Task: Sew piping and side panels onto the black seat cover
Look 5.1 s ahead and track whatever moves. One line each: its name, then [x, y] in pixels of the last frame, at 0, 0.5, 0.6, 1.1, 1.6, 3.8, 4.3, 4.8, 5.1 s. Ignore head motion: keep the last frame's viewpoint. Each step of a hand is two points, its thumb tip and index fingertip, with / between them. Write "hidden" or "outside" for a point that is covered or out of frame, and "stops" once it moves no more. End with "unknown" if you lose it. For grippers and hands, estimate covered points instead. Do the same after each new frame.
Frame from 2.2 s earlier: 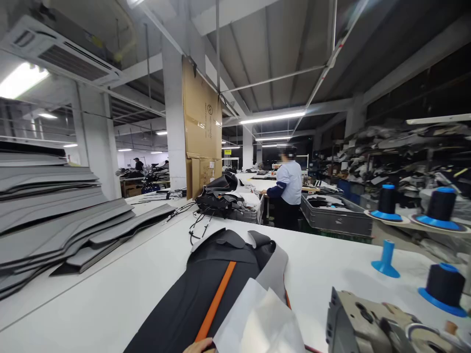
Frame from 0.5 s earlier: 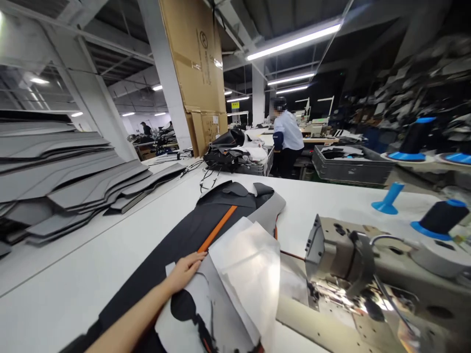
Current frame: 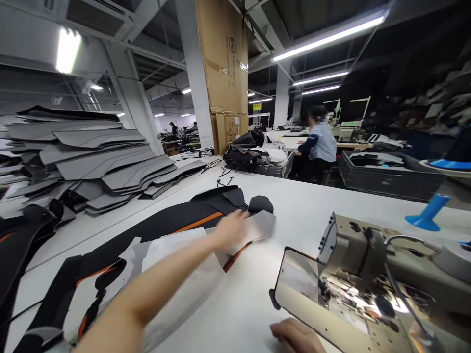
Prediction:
black and grey seat cover with orange stripe: [166, 257] [186, 256] [195, 253] [207, 251] [210, 279] [209, 256] [206, 266] [203, 277] [217, 279]
left hand: [248, 227]/[248, 215] [274, 271]/[268, 262] [282, 280]/[277, 274] [286, 265]/[295, 255] [314, 300]/[316, 279] [335, 327]/[345, 301] unknown

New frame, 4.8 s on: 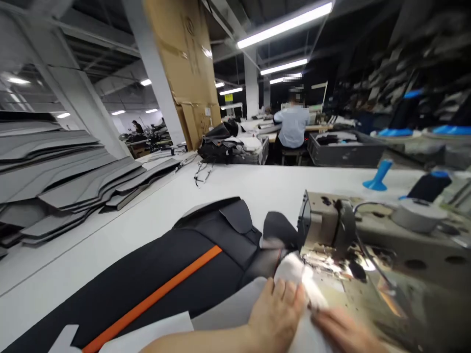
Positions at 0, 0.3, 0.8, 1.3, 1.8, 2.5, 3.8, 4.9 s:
black and grey seat cover with orange stripe: [180, 289] [196, 287] [203, 280] [204, 281] [201, 284] [198, 285] [201, 277] [228, 302]
white fabric strip with blue lines: [324, 338] outside outside outside outside outside outside outside
left hand: [300, 301]/[303, 283] [305, 295]/[302, 289] [304, 288]/[307, 281] [311, 303]/[309, 285] [313, 308]/[310, 288] [315, 308]/[310, 291] [254, 314]/[280, 291] [305, 338]/[317, 299]
right hand: [319, 320]/[305, 304] [322, 300]/[312, 294] [314, 319]/[313, 275] [304, 318]/[313, 275] [324, 305]/[318, 280] [326, 296]/[312, 276] [323, 307]/[338, 323] [327, 291]/[321, 278]

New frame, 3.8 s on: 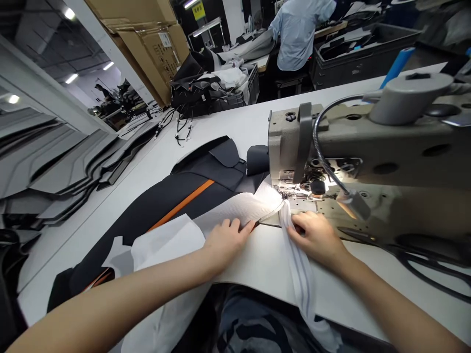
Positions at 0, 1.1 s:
black and grey seat cover with orange stripe: [177, 226] [203, 238]
white fabric strip with blue lines: [300, 275] [293, 262]
left hand: [229, 242]/[253, 222] [267, 250]/[285, 221]
right hand: [289, 226]/[301, 235] [295, 214]/[292, 205]

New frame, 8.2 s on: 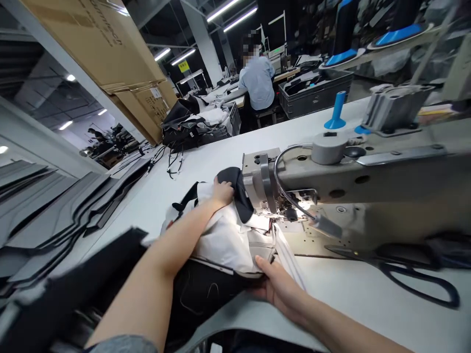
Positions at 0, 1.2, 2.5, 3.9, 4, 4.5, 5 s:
black and grey seat cover with orange stripe: [217, 245] [202, 256] [206, 255] [211, 256] [211, 256] [215, 251] [214, 252]
white fabric strip with blue lines: [288, 260] [295, 278] [293, 286] [300, 290] [299, 289] [303, 297] [287, 289]
left hand: [231, 193]/[234, 193] [258, 264]/[269, 234] [275, 265]/[277, 233] [273, 264]/[273, 235] [275, 261]/[274, 234] [274, 249]/[275, 230] [270, 257]/[274, 249]
right hand: [254, 256]/[249, 261] [288, 268]/[297, 262] [286, 236]/[275, 227] [282, 237]/[280, 232] [281, 236]/[278, 232] [277, 263]/[281, 251] [300, 294]/[303, 299]

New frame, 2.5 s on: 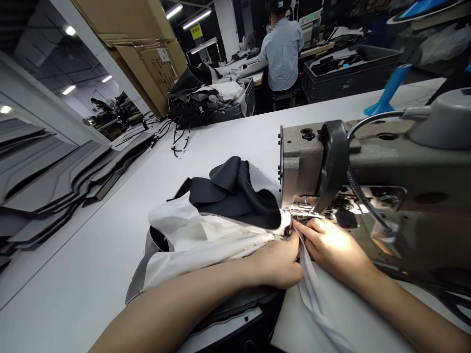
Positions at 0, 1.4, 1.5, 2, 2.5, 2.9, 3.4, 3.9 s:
black and grey seat cover with orange stripe: [210, 245] [216, 246] [215, 246] [221, 241] [220, 242] [220, 249] [224, 241] [222, 248]
white fabric strip with blue lines: [313, 294] [323, 300] [322, 300] [330, 312] [309, 299] [313, 306] [322, 296] [327, 299]
left hand: [295, 269]/[296, 230] [292, 267]/[290, 231] [294, 264]/[291, 230] [294, 249]/[294, 226] [288, 258]/[291, 247] [290, 257]/[293, 244] [291, 240]/[294, 235] [288, 270]/[279, 240]
right hand: [307, 235]/[294, 223] [303, 235]/[298, 229] [302, 235]/[297, 229] [295, 266]/[301, 251] [329, 311]/[328, 314] [301, 239]/[296, 228] [305, 233]/[294, 222] [307, 236]/[304, 237]

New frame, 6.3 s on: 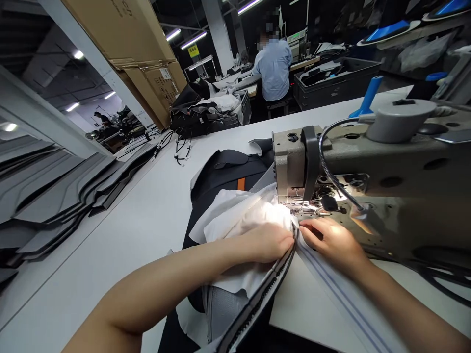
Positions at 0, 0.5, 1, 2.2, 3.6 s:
black and grey seat cover with orange stripe: [235, 235] [238, 241] [242, 236] [245, 239] [212, 250]
white fabric strip with blue lines: [339, 294] [330, 290] [331, 288] [339, 297] [304, 280]
black-handled scissors: [427, 273] [427, 273] [427, 273] [433, 275] [299, 241]
left hand: [293, 241]/[288, 250] [284, 237]/[285, 233] [286, 230]/[287, 227] [284, 225]/[285, 227] [266, 226]/[265, 227]
right hand: [302, 229]/[302, 229] [294, 226]/[295, 228] [297, 228]/[291, 223] [453, 289]/[438, 257] [289, 248]/[287, 241]

